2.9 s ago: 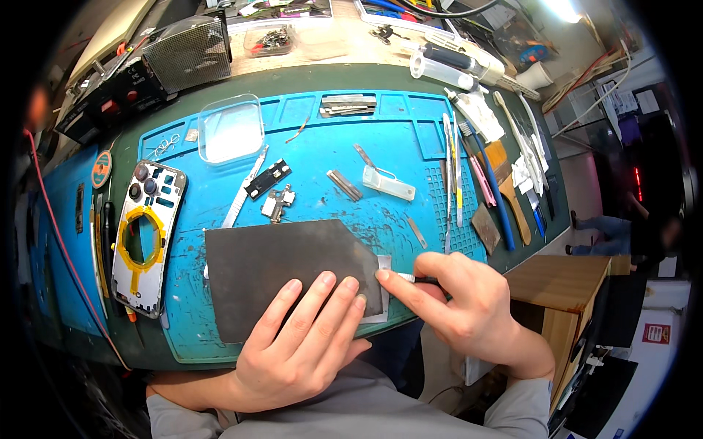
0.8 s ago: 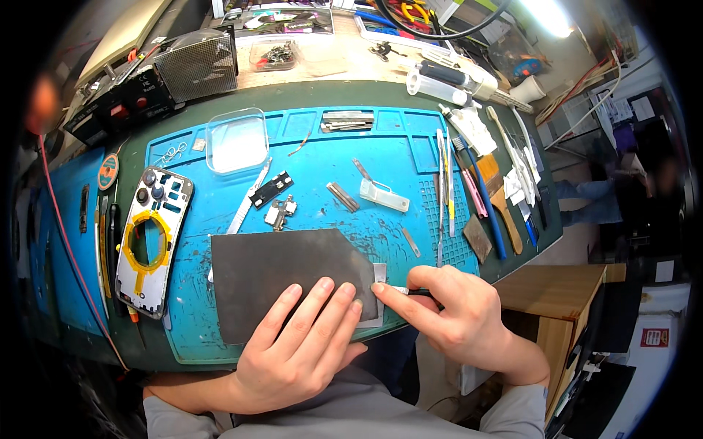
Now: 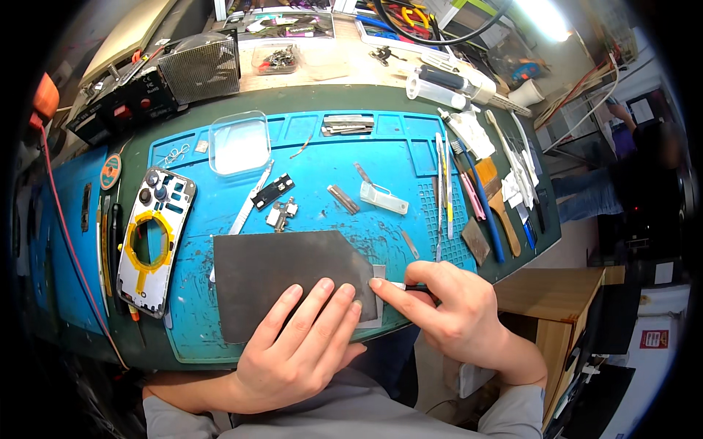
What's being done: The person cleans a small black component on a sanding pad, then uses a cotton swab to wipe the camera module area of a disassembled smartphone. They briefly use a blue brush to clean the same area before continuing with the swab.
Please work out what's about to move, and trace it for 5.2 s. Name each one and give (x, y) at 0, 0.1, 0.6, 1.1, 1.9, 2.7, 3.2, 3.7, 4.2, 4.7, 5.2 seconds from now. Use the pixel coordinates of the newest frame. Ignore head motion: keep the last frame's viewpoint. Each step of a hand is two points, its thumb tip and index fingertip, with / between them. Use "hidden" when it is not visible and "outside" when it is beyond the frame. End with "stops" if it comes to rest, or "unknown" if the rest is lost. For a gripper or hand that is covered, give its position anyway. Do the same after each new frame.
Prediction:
black-handled craft knife: (411, 288) (412, 295) (410, 291) (412, 291) (414, 293) (411, 283) (412, 284) (411, 287) (420, 285) (415, 348) (426, 369)
right hand: (411, 304)/(381, 283) (411, 306)/(381, 287) (410, 304)/(380, 285) (410, 305)/(381, 285) (411, 302)/(381, 283) (410, 300)/(380, 279) (410, 301)/(380, 280) (410, 303)/(380, 283) (427, 295)/(413, 274) (412, 350)/(410, 344) (418, 374)/(418, 361)

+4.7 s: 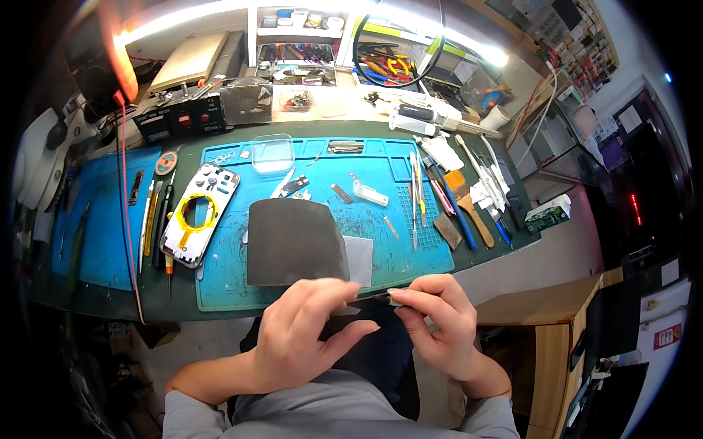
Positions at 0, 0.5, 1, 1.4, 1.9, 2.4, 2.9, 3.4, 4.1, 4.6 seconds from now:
black-handled craft knife: (398, 301) (412, 331) (386, 340) (390, 338) (388, 337) (386, 338) (382, 338) (380, 354) (390, 320) (343, 179)
left hand: (365, 316)/(360, 295) (351, 320)/(352, 322) (382, 339)/(380, 330) (379, 340)/(381, 329) (374, 338)/(378, 327) (372, 338)/(374, 328) (374, 332)/(378, 324) (375, 331)/(380, 328) (383, 317)/(395, 294) (336, 150)/(343, 126)
right hand: (397, 309)/(391, 290) (406, 339)/(403, 320) (379, 352)/(381, 338) (379, 343)/(390, 334) (383, 342)/(388, 330) (384, 343)/(387, 330) (379, 348)/(385, 329) (364, 362)/(381, 334) (362, 334)/(392, 304) (341, 177)/(350, 134)

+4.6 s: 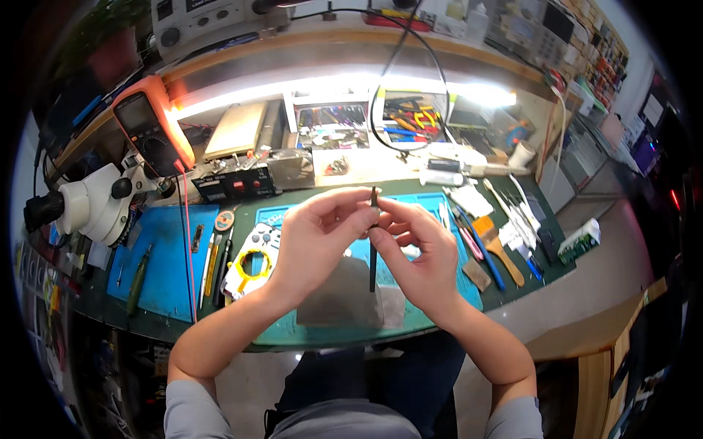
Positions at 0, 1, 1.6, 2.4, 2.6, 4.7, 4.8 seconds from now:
black-handled craft knife: (373, 239) (361, 262) (359, 261) (375, 237) (431, 225) hidden hidden
left hand: (366, 216)/(371, 193) (358, 253)/(361, 236) (357, 254)/(359, 237) (332, 218)/(345, 221) (287, 221)/(297, 228) (178, 417)/(180, 414) (232, 413)/(222, 407)
right hand: (372, 237)/(376, 201) (359, 268)/(360, 240) unknown

